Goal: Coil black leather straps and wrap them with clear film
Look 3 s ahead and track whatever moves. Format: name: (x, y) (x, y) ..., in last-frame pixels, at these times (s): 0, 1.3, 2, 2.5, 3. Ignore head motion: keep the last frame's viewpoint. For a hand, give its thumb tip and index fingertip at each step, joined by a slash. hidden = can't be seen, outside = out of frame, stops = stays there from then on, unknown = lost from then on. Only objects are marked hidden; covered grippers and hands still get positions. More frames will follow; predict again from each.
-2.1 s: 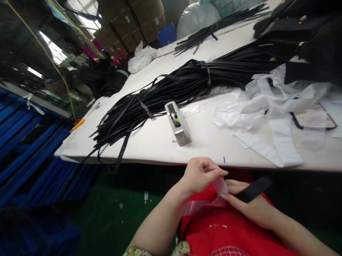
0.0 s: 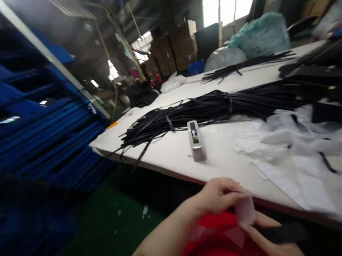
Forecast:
black leather strap: (286, 233) (307, 232) (298, 233) (300, 236) (299, 239)
clear plastic film sleeve: (244, 212) (249, 213) (246, 223) (244, 218) (254, 219)
left hand: (258, 206)/(253, 208) (254, 227)/(242, 229) (259, 245)/(250, 243) (262, 233)/(244, 233) unknown
right hand: (240, 221)/(233, 207) (256, 212)/(259, 222) (250, 218)/(256, 233) (251, 215)/(246, 221) (247, 217)/(265, 239)

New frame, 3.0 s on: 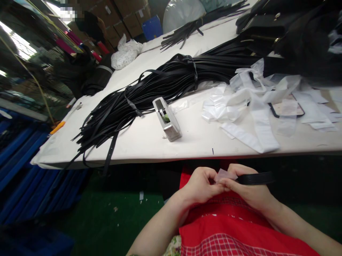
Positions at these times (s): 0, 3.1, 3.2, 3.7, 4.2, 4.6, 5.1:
black leather strap: (255, 178) (243, 150) hidden hidden hidden outside outside
clear plastic film sleeve: (224, 176) (154, 205) (103, 242) outside outside (33, 253) outside

